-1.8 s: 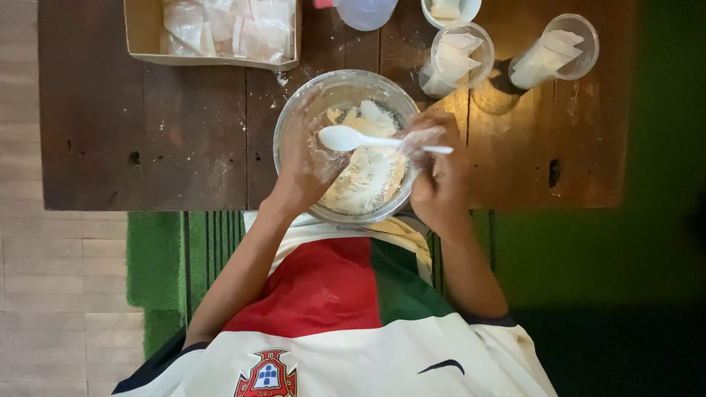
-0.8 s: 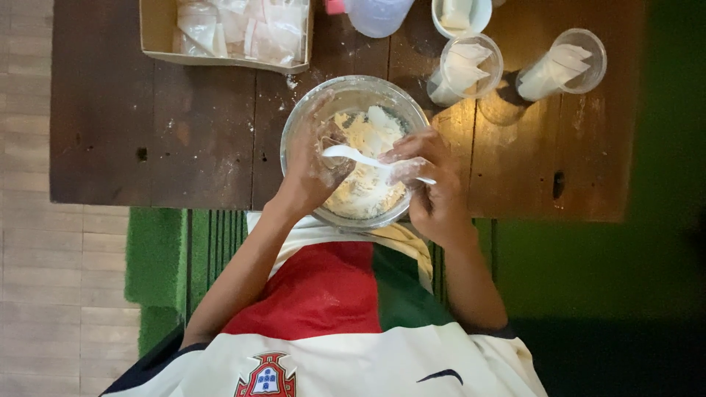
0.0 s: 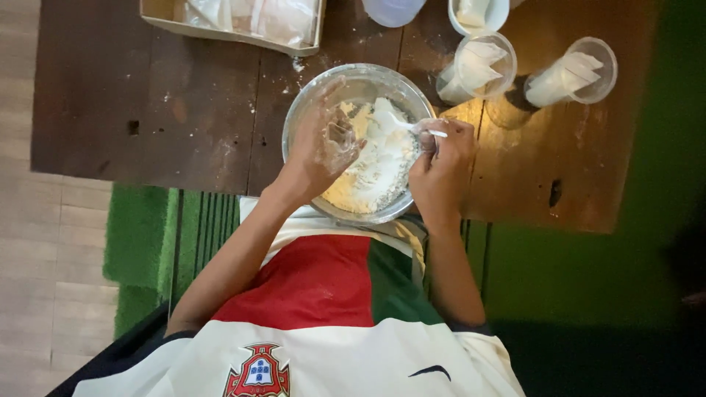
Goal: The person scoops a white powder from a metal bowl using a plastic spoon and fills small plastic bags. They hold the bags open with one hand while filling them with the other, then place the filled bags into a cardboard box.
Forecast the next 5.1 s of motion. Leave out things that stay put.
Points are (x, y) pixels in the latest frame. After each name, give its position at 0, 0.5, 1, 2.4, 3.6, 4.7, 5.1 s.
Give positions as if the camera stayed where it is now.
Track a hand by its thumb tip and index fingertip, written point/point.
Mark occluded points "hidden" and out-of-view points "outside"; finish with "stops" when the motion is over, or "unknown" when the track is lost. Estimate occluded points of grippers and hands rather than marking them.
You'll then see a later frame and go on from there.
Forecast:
white plastic spoon: (416, 128) (424, 122) (397, 148) (397, 129) (415, 138) (426, 128) (380, 159)
left hand: (367, 142)/(350, 102) (374, 139)/(349, 90) (362, 148)/(346, 80) (364, 141)/(349, 107) (364, 149)/(338, 80) (364, 135)/(342, 91) (360, 138)/(334, 86)
right hand: (431, 137)/(423, 132) (466, 128)/(452, 133) (430, 156)/(417, 164) (433, 127)/(417, 130) (450, 155)/(436, 161) (472, 132)/(454, 137) (413, 165)/(395, 182)

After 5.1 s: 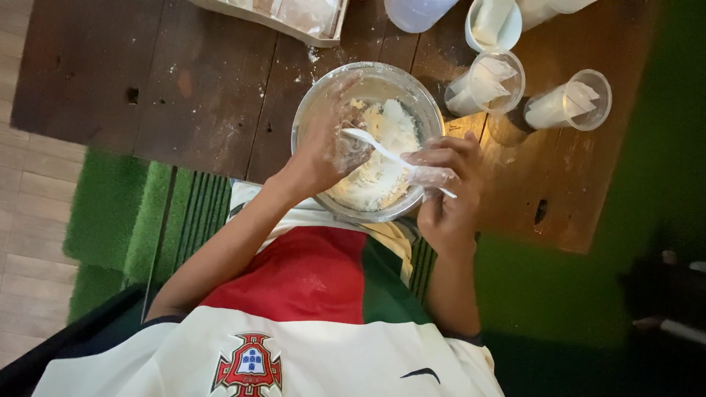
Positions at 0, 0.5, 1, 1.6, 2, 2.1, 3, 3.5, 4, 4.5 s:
white plastic spoon: (395, 158) (403, 128) (402, 126) (419, 132) (396, 160) (404, 157) (410, 132) (425, 129) (410, 150) (389, 112)
small clear plastic bag: (352, 147) (333, 124) (338, 124) (352, 138) (355, 150) (356, 148) (339, 129) (347, 136) (350, 144) (321, 120)
left hand: (372, 136)/(355, 80) (362, 120)/(324, 60) (366, 120)/(330, 59) (377, 136)/(350, 61) (375, 149)/(358, 67) (378, 146)/(360, 67) (368, 126)/(334, 57) (378, 136)/(365, 84) (383, 141)/(362, 98) (354, 112)/(299, 48)
right hand: (427, 168)/(407, 182) (426, 129)/(412, 133) (426, 123)/(413, 125) (455, 147)/(442, 148) (424, 165)/(405, 182) (431, 165)/(418, 175) (436, 136)/(426, 131) (456, 140)/(449, 147) (444, 161)/(427, 160) (407, 125)/(407, 113)

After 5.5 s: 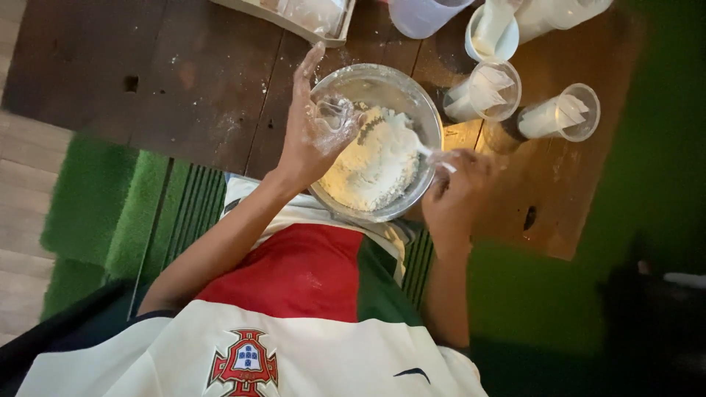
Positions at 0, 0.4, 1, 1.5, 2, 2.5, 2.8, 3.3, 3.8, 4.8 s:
white plastic spoon: (428, 152) (431, 167) (397, 171) (402, 162) (438, 150) (402, 161) (442, 154) (400, 155) (427, 154) (429, 157)
small clear plastic bag: (333, 120) (333, 124) (337, 122) (344, 131) (344, 134) (356, 151) (355, 141) (348, 140) stops
left hand: (365, 115)/(320, 50) (366, 116)/(324, 53) (368, 116)/(326, 53) (374, 129)/(342, 62) (375, 132)/(340, 60) (385, 151)/(376, 109) (377, 151)/(357, 75) (374, 135)/(349, 69) (377, 135)/(347, 64) (375, 140)/(351, 68)
right hand: (446, 169)/(441, 161) (450, 195)/(442, 177) (424, 188)/(415, 173) (426, 170)/(420, 164) (476, 157)/(462, 156) (431, 164)/(411, 180) (465, 173)/(465, 169) (428, 160)/(417, 157) (456, 160)/(448, 158) (453, 161)/(442, 161)

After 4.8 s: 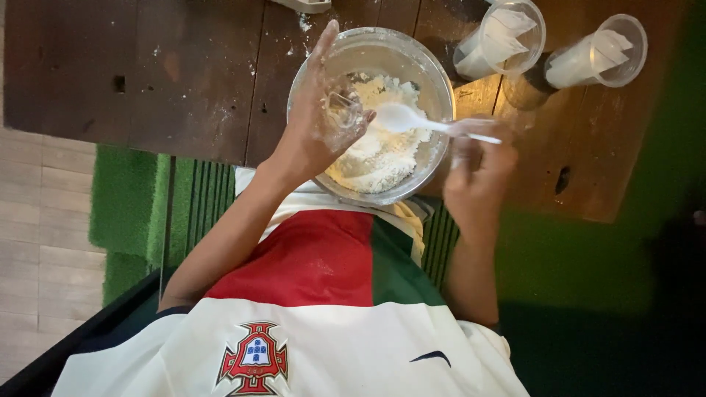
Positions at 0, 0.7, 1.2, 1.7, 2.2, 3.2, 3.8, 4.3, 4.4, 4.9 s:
white plastic spoon: (435, 126) (446, 115) (420, 136) (437, 119) (422, 117) (451, 113) (435, 113) (420, 134) (405, 143) (438, 123)
small clear plastic bag: (343, 116) (344, 118) (355, 130) (342, 116) (341, 116) (346, 119) (345, 117) (357, 126) (355, 129) (340, 119)
left hand: (373, 113)/(334, 33) (374, 117)/(336, 38) (388, 132)/(352, 43) (373, 115)/(333, 34) (370, 115)/(332, 36) (377, 117)/(330, 36) (374, 117)/(331, 42) (388, 133)/(351, 46) (382, 134)/(348, 45) (373, 116)/(327, 35)
right hand: (462, 127)/(450, 129) (488, 121)/(475, 118) (453, 167)/(443, 143) (468, 120)/(457, 122) (453, 118)/(441, 116) (481, 123)/(471, 119) (469, 115)/(458, 112) (452, 147)/(445, 138) (439, 153)/(428, 155) (466, 127)/(456, 126)

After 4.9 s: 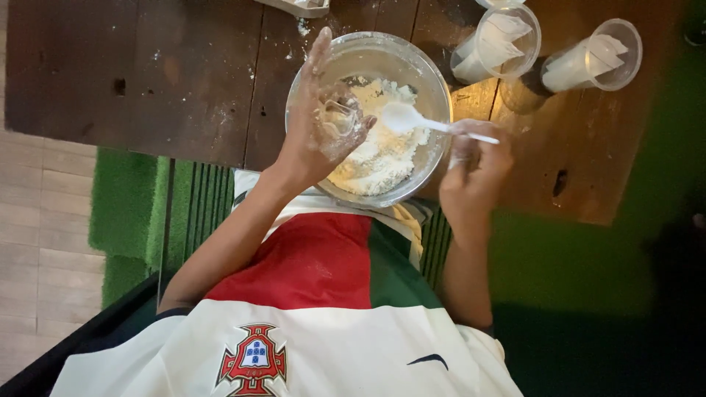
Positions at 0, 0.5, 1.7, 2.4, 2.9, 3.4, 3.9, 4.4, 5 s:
white plastic spoon: (436, 126) (435, 125) (413, 148) hidden hidden hidden hidden (402, 143) (419, 142)
small clear plastic bag: (339, 121) (342, 122) (332, 130) (368, 149) (385, 117) (369, 121) (357, 130) (344, 123) (337, 115)
left hand: (372, 119)/(326, 40) (373, 120)/(331, 46) (374, 123)/(310, 52) (395, 169)/(387, 66) (388, 160)/(373, 59) (400, 145)/(393, 93) (394, 138)/(386, 127) (377, 114)/(373, 103) (367, 105)/(366, 95)
right hand: (463, 130)/(454, 129) (467, 127)/(456, 125) (436, 162)/(416, 153) (393, 148)/(391, 150) (429, 100)/(406, 107) (393, 115)/(385, 123) (381, 129)/(375, 139) (465, 130)/(485, 108) (426, 149)/(422, 148)

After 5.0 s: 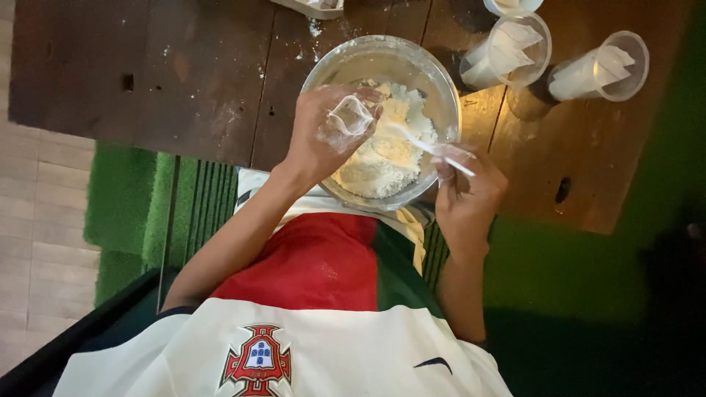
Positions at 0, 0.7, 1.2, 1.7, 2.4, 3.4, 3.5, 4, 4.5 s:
white plastic spoon: (430, 149) (431, 134) (446, 127) (461, 129) (431, 123) (453, 117) (434, 118) (416, 124) (458, 119)
right hand: (436, 155)/(432, 155) (446, 135)/(440, 138) (476, 133)/(471, 130) (488, 146)/(485, 146) (448, 124)/(445, 123) (479, 129)/(475, 124) (452, 119)/(448, 119) (425, 122)/(420, 126) (493, 125)/(484, 125)

